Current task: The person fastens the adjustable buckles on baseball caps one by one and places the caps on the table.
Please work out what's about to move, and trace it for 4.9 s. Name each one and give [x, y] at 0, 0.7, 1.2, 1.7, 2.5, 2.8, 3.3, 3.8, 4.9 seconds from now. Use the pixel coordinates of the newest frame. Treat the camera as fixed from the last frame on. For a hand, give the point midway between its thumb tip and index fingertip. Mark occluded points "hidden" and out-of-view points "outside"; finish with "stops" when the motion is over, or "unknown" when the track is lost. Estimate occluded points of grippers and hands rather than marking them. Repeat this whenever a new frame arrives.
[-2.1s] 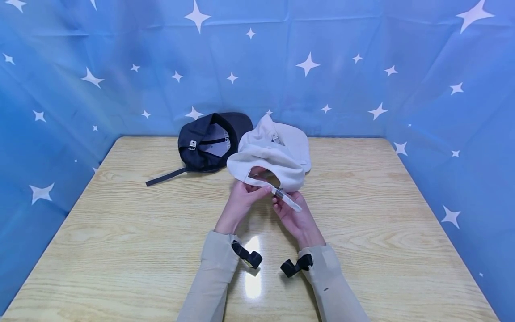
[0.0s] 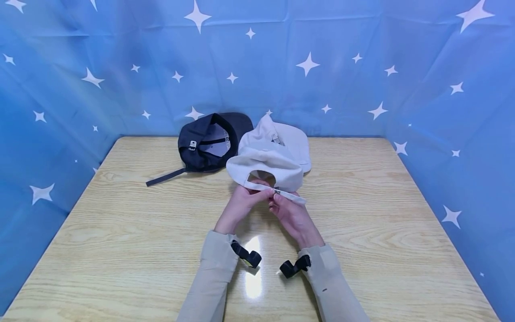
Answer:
off-white COLORADO baseball cap: [266, 167] [266, 167] [267, 168] [267, 168] [266, 177] [267, 178] [269, 181] [269, 182] [280, 183]
left hand: [278, 190] [278, 191] [278, 187] [257, 171] [239, 166] [240, 169] [248, 171] [245, 174] [260, 176]
right hand: [280, 196] [283, 194] [284, 192] [298, 179] [303, 182] [309, 185] [308, 183] [308, 182] [315, 181]

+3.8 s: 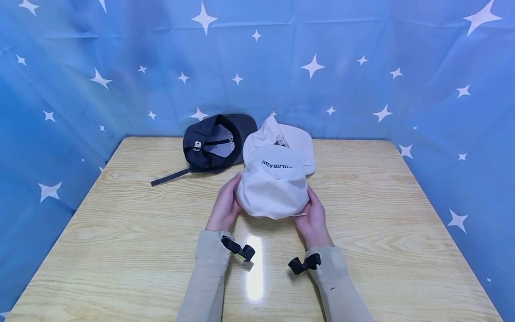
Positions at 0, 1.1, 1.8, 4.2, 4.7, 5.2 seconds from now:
off-white COLORADO baseball cap: [274, 183] [285, 184] [298, 184] [356, 185] stops
left hand: [249, 174] [264, 177] [274, 180] [333, 198] [343, 200] [345, 207]
right hand: [313, 184] [319, 183] [334, 181] unknown

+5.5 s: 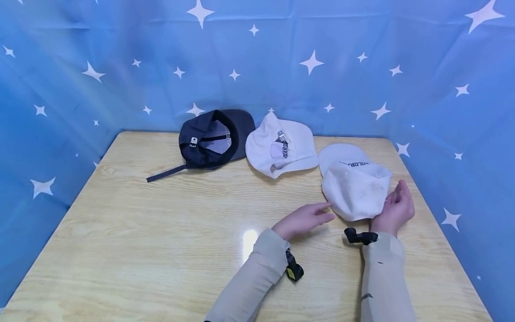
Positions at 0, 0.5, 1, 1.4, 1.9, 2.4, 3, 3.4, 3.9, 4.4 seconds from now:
left hand: [341, 209] [330, 208] [303, 196] [290, 189] [281, 181] [280, 180] [278, 180] [272, 179] [265, 179] [263, 181]
right hand: [410, 187] [422, 202] [417, 214] [379, 203] [315, 183] [303, 173] [307, 172] [305, 170] [306, 172] [301, 173]

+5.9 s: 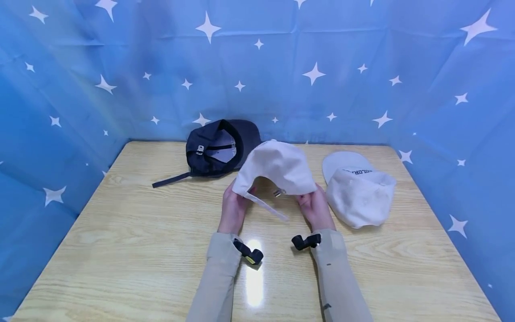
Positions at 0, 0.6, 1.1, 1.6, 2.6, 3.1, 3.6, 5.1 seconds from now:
left hand: [251, 178] [247, 174] [242, 173] [256, 177] [287, 196] [294, 209] [285, 197] [288, 200]
right hand: [305, 176] [319, 173] [313, 174] [313, 175] [305, 177] [298, 184] [298, 187] [292, 193]

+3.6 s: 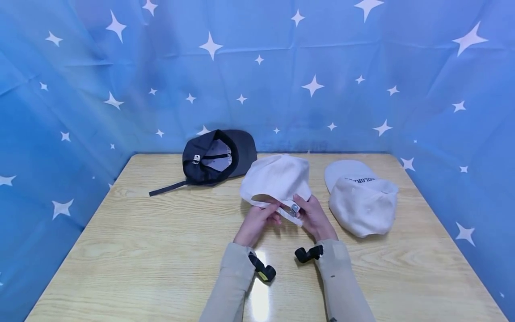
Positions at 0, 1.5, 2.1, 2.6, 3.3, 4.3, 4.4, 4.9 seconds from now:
white baseball cap with metal buckle: [277, 181] [273, 178] [273, 176] [274, 174] [271, 173] [268, 175] stops
left hand: [287, 205] [290, 208] [288, 206] [278, 201] [277, 199] [279, 199] [279, 199] [281, 204]
right hand: [300, 195] [294, 201] [293, 203] [302, 197] [293, 198] [287, 200] [286, 200] [285, 204]

